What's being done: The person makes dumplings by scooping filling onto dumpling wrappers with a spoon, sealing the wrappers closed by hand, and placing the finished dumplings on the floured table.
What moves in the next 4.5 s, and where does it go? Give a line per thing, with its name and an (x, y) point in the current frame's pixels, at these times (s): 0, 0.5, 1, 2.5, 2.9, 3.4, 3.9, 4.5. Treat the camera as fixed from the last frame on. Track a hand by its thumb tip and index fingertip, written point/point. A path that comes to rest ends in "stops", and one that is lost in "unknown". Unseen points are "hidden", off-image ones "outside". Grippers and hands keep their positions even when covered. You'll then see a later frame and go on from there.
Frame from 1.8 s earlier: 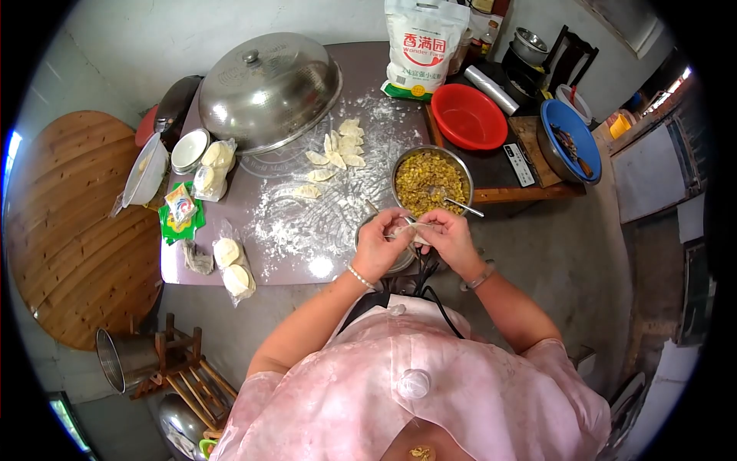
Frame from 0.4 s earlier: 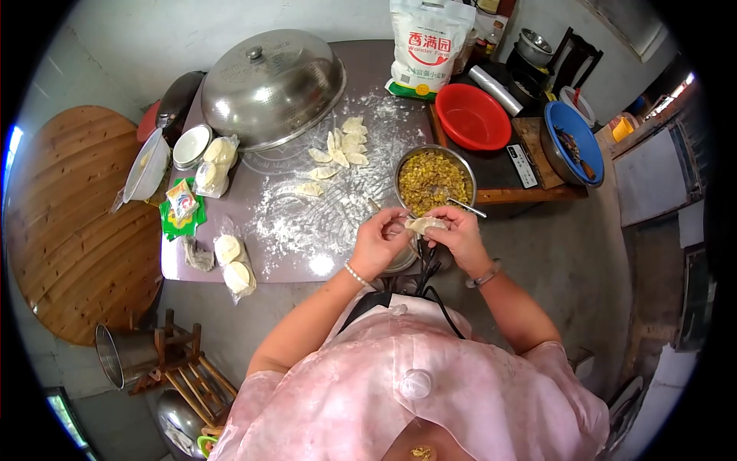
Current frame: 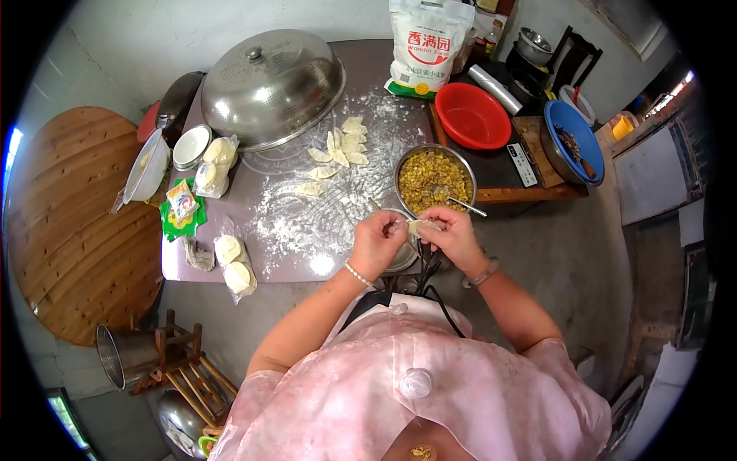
folded dumpling: (423, 227) (421, 228) (421, 229) (372, 218) (342, 216) (299, 169) stops
crumpled gray cloth: (198, 255) (198, 255) (198, 255) (198, 255) (198, 255) (198, 255) (195, 254) (208, 273)
left hand: (404, 227)/(401, 222) (407, 230)/(404, 225) (404, 231)/(404, 225) (373, 219)/(372, 209) (331, 216)/(334, 216) (286, 175)/(285, 176) (203, 265)/(199, 261) (201, 269)/(202, 277)
right hand: (421, 229)/(419, 220) (417, 228)/(419, 223) (413, 230)/(415, 225) (372, 214)/(371, 211) (394, 205)/(391, 201) (424, 209)/(419, 209) (433, 218)/(428, 217) (432, 214)/(428, 214)

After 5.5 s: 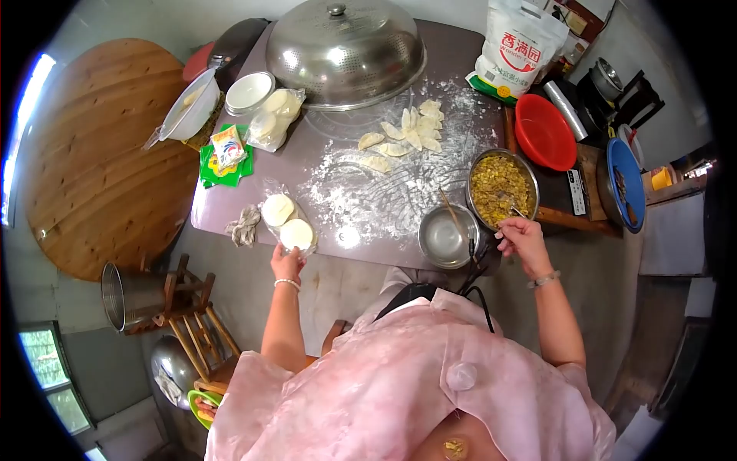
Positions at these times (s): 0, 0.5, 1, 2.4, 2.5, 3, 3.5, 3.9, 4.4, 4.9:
open plastic pack of dumpling wrappers: (287, 222) (306, 225) stops
single round dumpling wrapper: hidden hidden hidden (434, 247) (435, 243) (425, 229) (404, 233) (396, 247) (405, 246) (404, 237)
left hand: (297, 247)/(285, 240) (294, 248)/(287, 234) (308, 236)/(312, 230) (425, 223)/(426, 215) (427, 221)/(429, 213) (399, 209)/(437, 211) (389, 210)/(411, 207) (390, 227)/(404, 227) (403, 225)/(414, 228) (403, 218)/(413, 220)
right hand: (505, 228)/(499, 224) (510, 230)/(505, 228) (518, 232)/(513, 230) (447, 234)/(441, 209) (446, 238)/(441, 226) (435, 248)/(434, 239) (527, 231)/(524, 229) (485, 250)/(477, 244) (479, 241)/(473, 244) (466, 249)/(463, 248)

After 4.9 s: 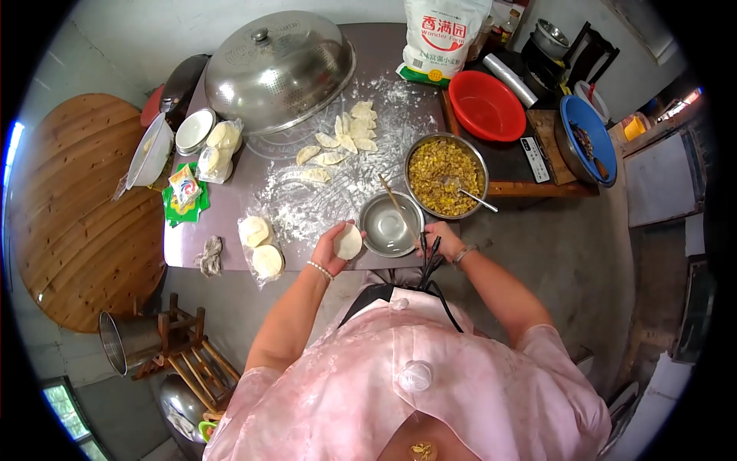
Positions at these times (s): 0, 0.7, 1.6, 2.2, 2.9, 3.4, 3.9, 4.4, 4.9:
single round dumpling wrapper: (348, 241) (357, 233) (379, 229) (372, 233) (375, 234) (375, 224) (382, 217) (376, 221) (359, 226)
wooden chopstick: (398, 207) (415, 227) (425, 231) (427, 228) (421, 228) (417, 230) (416, 241) (425, 234) (415, 225)
left hand: (342, 222)/(354, 223) (341, 215)/(359, 210) (363, 213)/(385, 210) (369, 227)/(380, 216) (370, 226)/(385, 219) (344, 205)/(382, 205) (349, 198)/(388, 195) (343, 201)/(383, 199) (330, 209)/(365, 207)
right hand: (418, 241)/(415, 240) (442, 237)/(431, 231) (452, 243)/(445, 234) (452, 240)/(445, 231) (447, 236)/(441, 229) (452, 243)/(445, 236) (453, 250)/(445, 242) (459, 245)/(451, 237) (452, 236)/(446, 230)

